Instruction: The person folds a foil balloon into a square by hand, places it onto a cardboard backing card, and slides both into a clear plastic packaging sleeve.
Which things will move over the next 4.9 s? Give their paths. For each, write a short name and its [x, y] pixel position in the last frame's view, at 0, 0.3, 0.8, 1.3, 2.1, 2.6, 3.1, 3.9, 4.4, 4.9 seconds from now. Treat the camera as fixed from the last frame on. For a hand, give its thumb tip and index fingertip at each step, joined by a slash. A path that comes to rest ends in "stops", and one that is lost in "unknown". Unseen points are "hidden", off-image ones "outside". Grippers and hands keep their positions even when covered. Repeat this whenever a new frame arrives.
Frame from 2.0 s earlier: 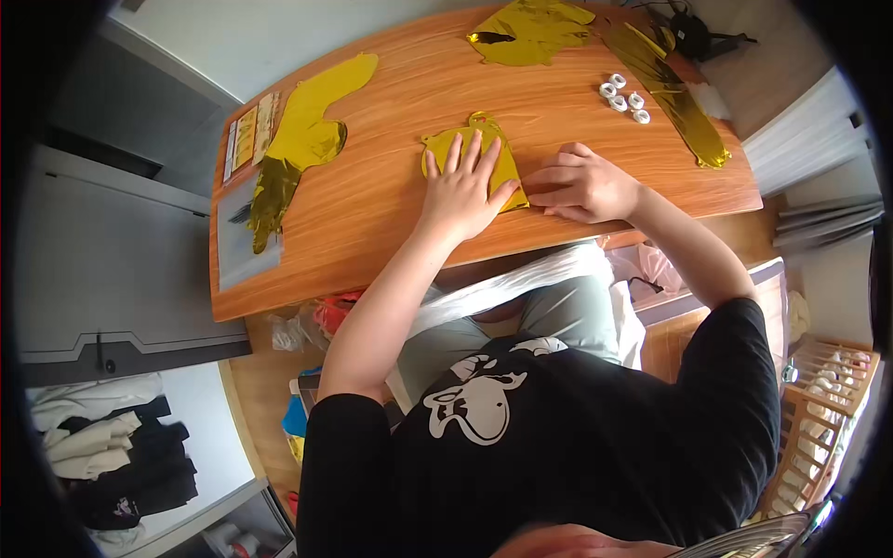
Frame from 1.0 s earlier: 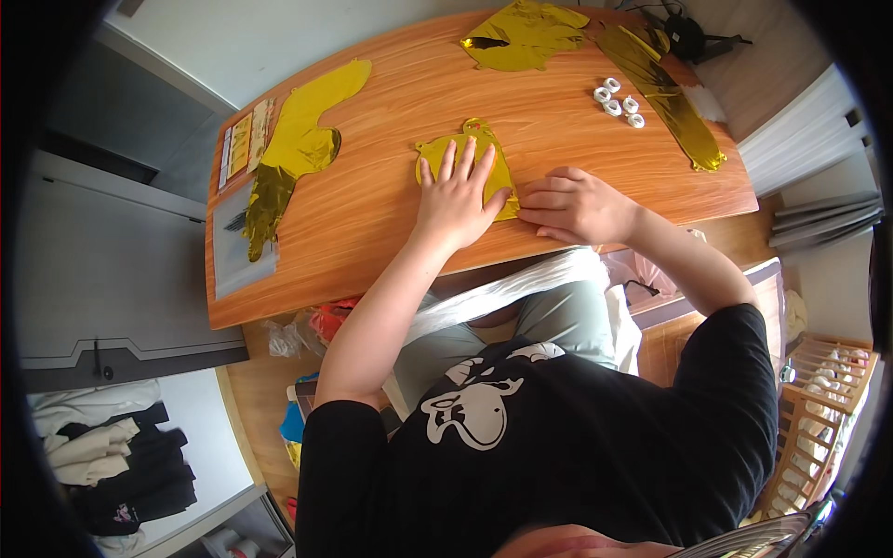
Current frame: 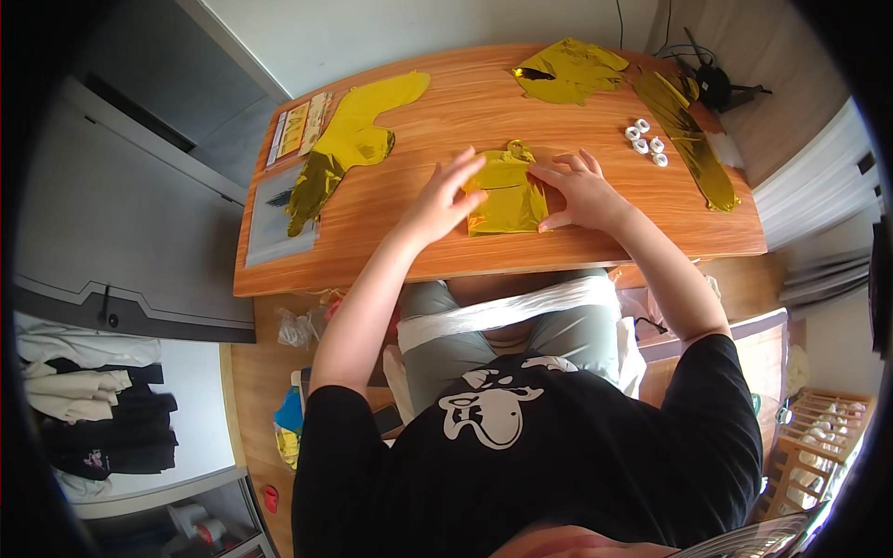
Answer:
folded gold foil balloon: [505, 193] [503, 195] [501, 193] [497, 215] [499, 218] [514, 230] stops
left hand: [485, 195]/[482, 155] [481, 238]/[489, 186] [479, 244]/[481, 169] [518, 279]/[518, 226] [485, 182]/[484, 157] [510, 211]/[515, 177] [512, 206]/[515, 174] [514, 209]/[511, 182] stops
right hand: [542, 231]/[532, 167] [542, 231]/[530, 166] [544, 230]/[527, 164] [548, 259]/[525, 190] [538, 216]/[535, 172] [540, 209]/[536, 183] [544, 194]/[525, 183] [527, 194]/[515, 184] stops

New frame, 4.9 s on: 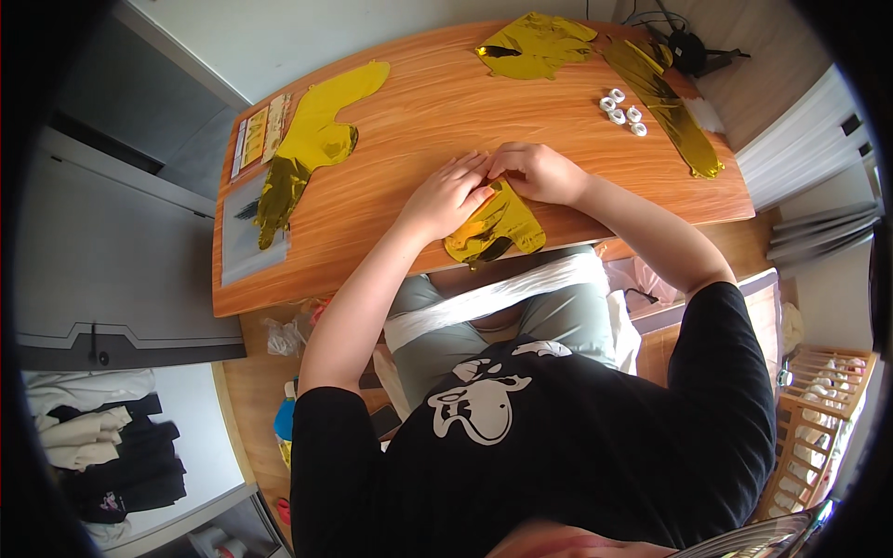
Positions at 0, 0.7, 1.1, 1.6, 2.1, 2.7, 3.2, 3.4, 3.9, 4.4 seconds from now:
folded gold foil balloon: [494, 219] [495, 219] [494, 218] [490, 214] [492, 218] [491, 221] [491, 218] [488, 217] [479, 210] [474, 219]
right hand: [509, 180]/[494, 175] [514, 190]/[502, 179] [525, 200]/[505, 190] [524, 199]/[502, 189] [524, 204]/[506, 191] [530, 210]/[516, 204] [525, 209]/[517, 201] [511, 199]/[505, 191] [493, 198]/[476, 181] [491, 212]/[487, 199]

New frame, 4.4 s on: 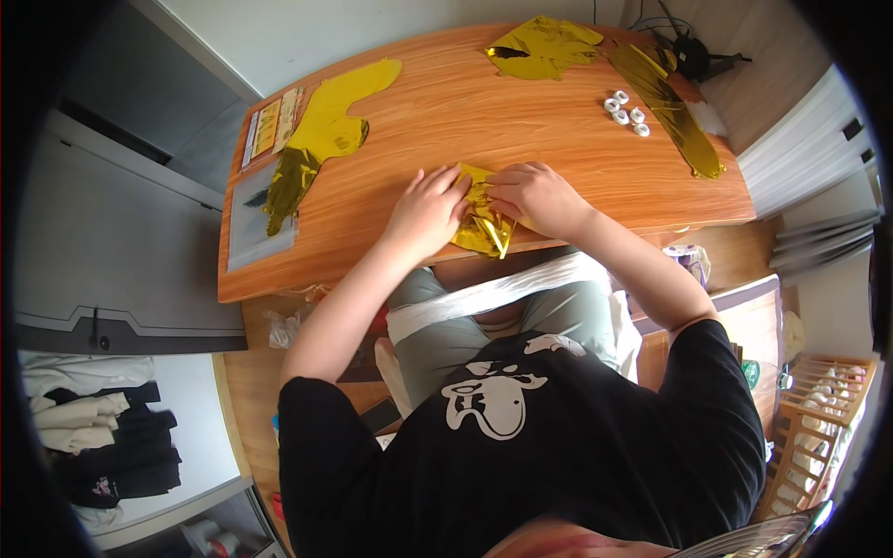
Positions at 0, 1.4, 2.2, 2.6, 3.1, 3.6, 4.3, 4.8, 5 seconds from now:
folded gold foil balloon: [480, 212] [495, 218] [498, 218] [495, 217] stops
right hand: [497, 206]/[493, 193] [523, 235]/[532, 228] [547, 251]/[536, 234] [547, 249]/[530, 232] [538, 249]/[517, 235] [515, 224]/[510, 216] [501, 208]/[495, 192] stops

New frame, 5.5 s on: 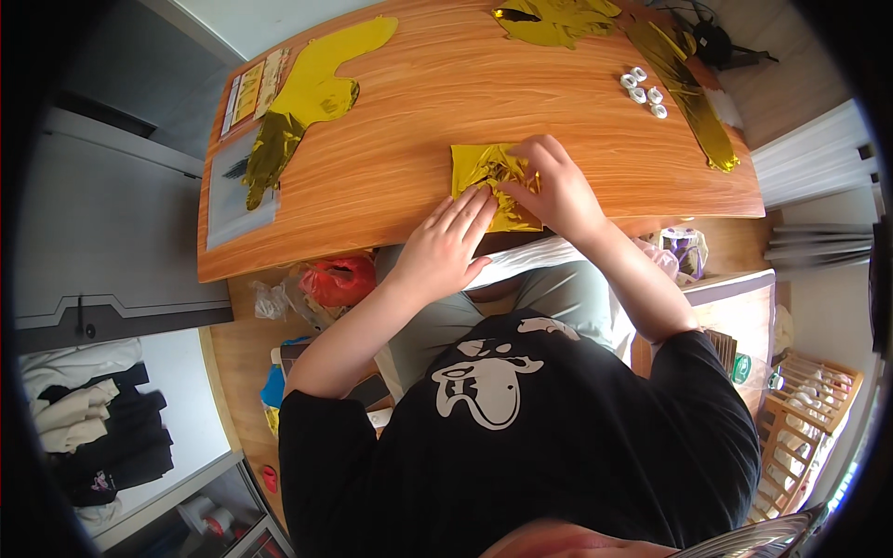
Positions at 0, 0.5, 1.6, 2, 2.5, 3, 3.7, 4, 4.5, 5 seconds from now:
folded gold foil balloon: [497, 187] [506, 178] [507, 179] [508, 180] [497, 182] [520, 173] [523, 172] [509, 182] stops
left hand: [492, 259]/[491, 200] [476, 204]/[495, 182] [490, 194]/[526, 160] [497, 176]/[516, 143] [485, 145]/[499, 123] [517, 163]/[531, 130] [518, 174]/[535, 137] [500, 184]/[523, 146] [490, 183]/[521, 155] [482, 183]/[522, 155]
right hand: [512, 188]/[511, 160] [512, 227]/[506, 200] [516, 201]/[516, 191] [536, 164]/[545, 140] [535, 165]/[518, 146] [536, 159]/[528, 150] [573, 163]/[573, 143] [561, 180]/[553, 161] [564, 185]/[561, 170] [565, 190]/[560, 176]

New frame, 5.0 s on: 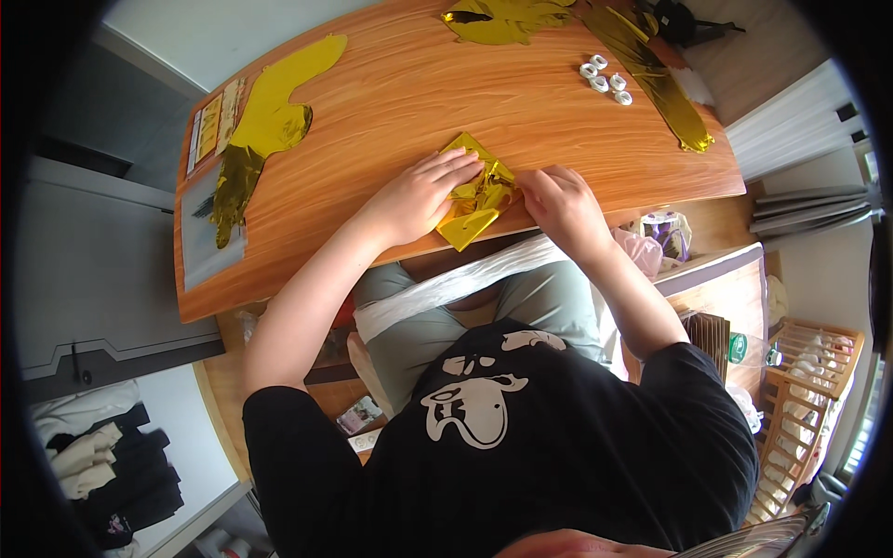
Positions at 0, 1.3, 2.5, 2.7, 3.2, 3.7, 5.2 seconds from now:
left hand: [444, 197]/[481, 164] [461, 214]/[485, 175] [478, 217]/[459, 187] [470, 207]/[455, 178] [459, 193]/[453, 178] [423, 168]/[396, 153] [410, 201]/[395, 173]
right hand: [529, 194]/[523, 181] [508, 199]/[498, 188] [497, 196]/[495, 186] [496, 190]/[493, 182] [477, 192]/[463, 161] [477, 163]/[496, 165] [476, 200]/[466, 184]

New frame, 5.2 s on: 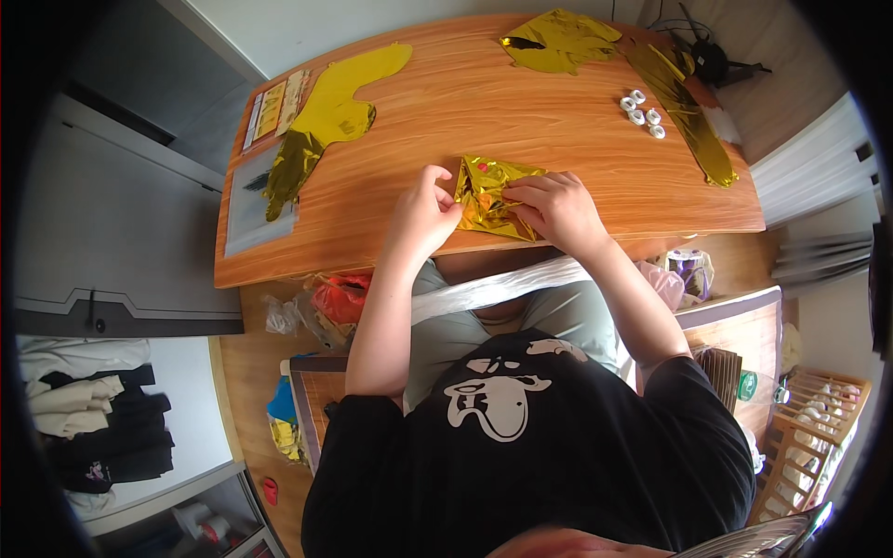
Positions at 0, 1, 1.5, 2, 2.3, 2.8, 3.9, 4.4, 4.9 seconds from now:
left hand: [458, 205]/[447, 177] [459, 186]/[448, 170] [461, 187]/[455, 162] [470, 194]/[471, 161] [463, 194]/[445, 158] [455, 214]/[439, 185] [453, 240]/[445, 218] [474, 254]/[462, 231] [475, 231]/[472, 217]
right hand: [518, 210]/[511, 194] [520, 195]/[531, 193] [519, 196]/[530, 193] [522, 196]/[531, 192] [506, 216]/[509, 203] [470, 200]/[479, 188] [476, 210]/[464, 209] [489, 225]/[477, 212] [499, 233]/[489, 219]

